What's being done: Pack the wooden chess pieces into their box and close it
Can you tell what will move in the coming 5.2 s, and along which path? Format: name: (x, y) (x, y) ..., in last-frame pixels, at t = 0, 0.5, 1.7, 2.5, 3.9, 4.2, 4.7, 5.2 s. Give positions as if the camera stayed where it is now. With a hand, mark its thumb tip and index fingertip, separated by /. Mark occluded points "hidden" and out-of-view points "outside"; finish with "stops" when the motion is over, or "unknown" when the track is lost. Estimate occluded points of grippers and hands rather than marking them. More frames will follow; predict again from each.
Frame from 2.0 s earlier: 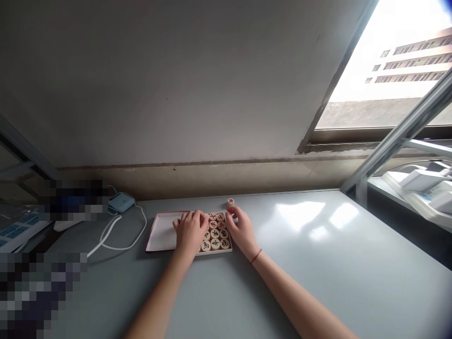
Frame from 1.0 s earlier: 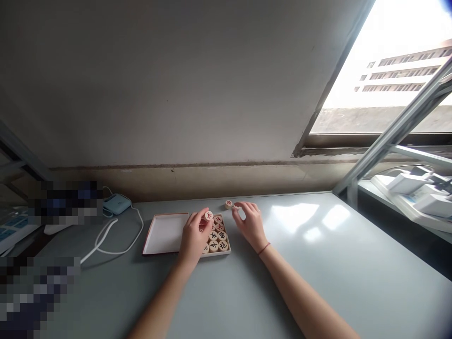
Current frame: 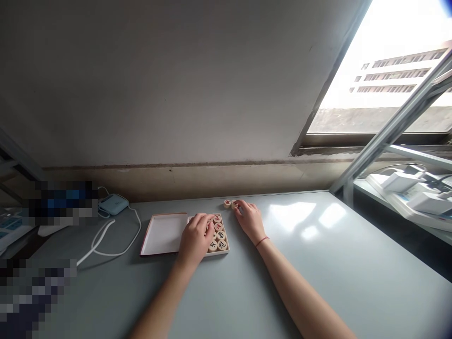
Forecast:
round wooden chess piece: hidden hidden (218, 216) (241, 207) hidden hidden hidden hidden
round wooden chess piece: hidden hidden (214, 213) (205, 212) (240, 202) stops
round wooden chess piece: hidden hidden hidden hidden hidden hidden (217, 216) (207, 210)
left hand: (210, 223)/(215, 217) (209, 223)/(214, 221) (214, 217)/(212, 215) (207, 217)/(206, 207) (207, 221)/(212, 217) (210, 219)/(209, 228) (215, 219)/(217, 218) (207, 213)/(205, 209)
right hand: (238, 209)/(235, 204) (237, 207)/(236, 207) (220, 220)/(217, 212) (243, 208)/(240, 207) (242, 206)/(241, 203) (223, 214)/(220, 217) (225, 216)/(220, 213) (244, 204)/(244, 197)

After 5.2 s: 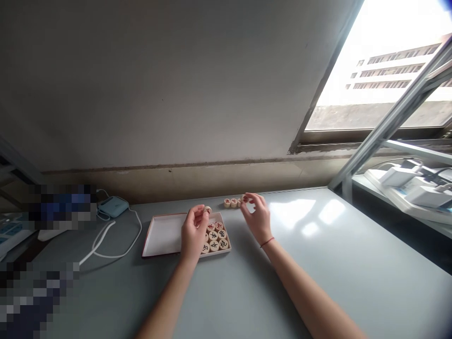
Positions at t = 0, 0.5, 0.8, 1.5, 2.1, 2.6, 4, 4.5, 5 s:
round wooden chess piece: (208, 210) (207, 214) (212, 217) (249, 203) stops
round wooden chess piece: hidden hidden hidden hidden hidden (194, 227) (201, 212) (227, 204) (229, 209)
left hand: (207, 212)/(205, 209) (208, 214)/(207, 211) (213, 217)/(210, 212) (210, 217)/(209, 210) (194, 220)/(200, 221) (196, 226)/(196, 229) (206, 215)/(203, 206) (211, 223)/(212, 211) (195, 226)/(200, 224)
right hand: (244, 203)/(244, 196) (244, 205)/(242, 201) (215, 225)/(209, 219) (249, 205)/(248, 204) (238, 206)/(234, 204) (220, 217)/(225, 231) (231, 212)/(228, 212) stops

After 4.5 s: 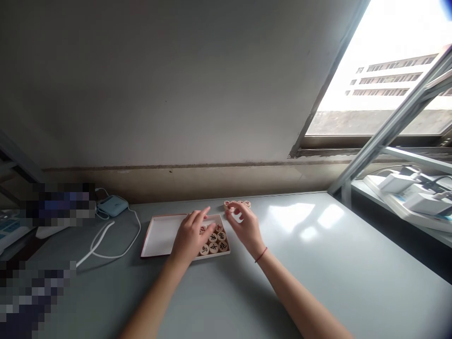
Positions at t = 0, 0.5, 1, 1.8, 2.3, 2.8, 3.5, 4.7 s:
round wooden chess piece: hidden hidden hidden hidden (211, 230) (239, 214) hidden hidden
round wooden chess piece: hidden hidden hidden hidden (204, 230) (193, 220) (228, 218) (237, 209)
left hand: (211, 224)/(212, 212) (195, 227)/(200, 225) (200, 229)/(204, 228) (202, 227)/(201, 233) (210, 229)/(210, 229) (198, 224)/(193, 215) (215, 235)/(215, 221) (208, 232)/(214, 230)
right hand: (229, 214)/(227, 210) (231, 216)/(229, 212) (232, 215)/(229, 211) (220, 222)/(218, 225) (215, 235)/(211, 227) (240, 216)/(239, 215) (228, 223)/(226, 218) (242, 216)/(240, 217)

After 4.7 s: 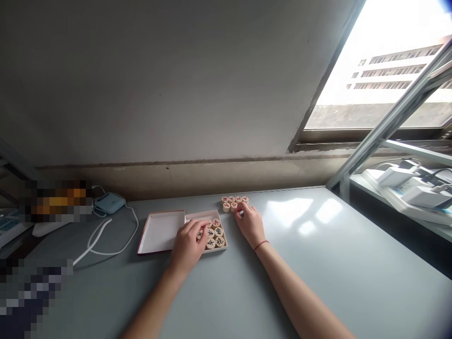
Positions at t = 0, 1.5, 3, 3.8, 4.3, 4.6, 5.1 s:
round wooden chess piece: hidden (204, 215) (242, 205) stops
round wooden chess piece: hidden hidden hidden hidden hidden (219, 219) (250, 209)
left hand: (205, 229)/(210, 226) (203, 220)/(202, 215) (212, 230)/(217, 221) (210, 224)/(211, 222) (216, 223)/(214, 225) (215, 220)/(216, 216) (205, 223)/(209, 218)
right hand: (239, 212)/(237, 213) (238, 211)/(238, 206) (244, 210)/(242, 209) (239, 208)/(239, 207) (228, 218)/(221, 215) (221, 224)/(218, 215) (251, 209)/(251, 208)

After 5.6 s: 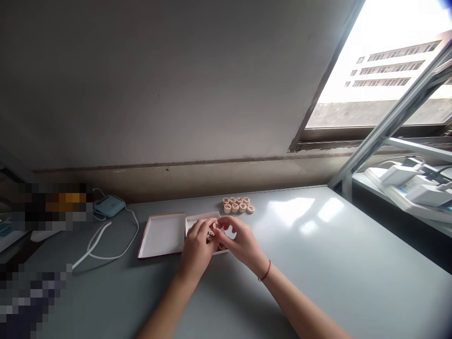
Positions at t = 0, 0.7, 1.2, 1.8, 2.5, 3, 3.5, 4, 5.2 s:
round wooden chess piece: (215, 225) (252, 208) stops
round wooden chess piece: hidden hidden hidden hidden (212, 232) (228, 216) (230, 218) hidden hidden
round wooden chess piece: hidden hidden hidden hidden (206, 228) (201, 222) (214, 231) (231, 217) (230, 216)
left hand: (215, 230)/(217, 222) (215, 230)/(215, 220) (204, 226)/(208, 218) (189, 235)/(196, 244) (211, 227)/(211, 221) (206, 220)/(201, 216) (215, 235)/(217, 226) (213, 231)/(216, 221) (189, 229)/(198, 232)
right hand: (217, 230)/(216, 226) (252, 211)/(252, 210) (251, 208)/(252, 206) (219, 225)/(225, 241) (212, 236)/(212, 228) (228, 220)/(227, 215) (216, 232)/(216, 227) (232, 220)/(231, 219) (227, 221)/(225, 216)

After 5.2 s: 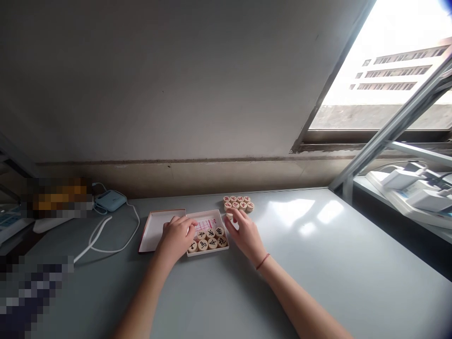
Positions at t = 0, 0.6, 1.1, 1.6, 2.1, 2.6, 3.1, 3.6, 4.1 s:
round wooden chess piece: hidden hidden (203, 217) (212, 225) (242, 210) (239, 213) stops
round wooden chess piece: hidden hidden hidden hidden hidden hidden hidden (217, 223) (247, 216)
left hand: (190, 225)/(198, 228) (203, 226)/(202, 230) (207, 217)/(204, 216) (217, 230)/(215, 221) (219, 234)/(221, 220) (212, 229)/(216, 222) (207, 232)/(209, 236) (212, 224)/(212, 225) (209, 222)/(210, 219)
right hand: (227, 218)/(225, 213) (221, 224)/(220, 228) (236, 216)/(234, 210) (230, 219)/(230, 221) (241, 215)/(238, 211) (242, 219)/(239, 215) (222, 223)/(220, 230) (220, 233)/(217, 222) (247, 219)/(250, 222)

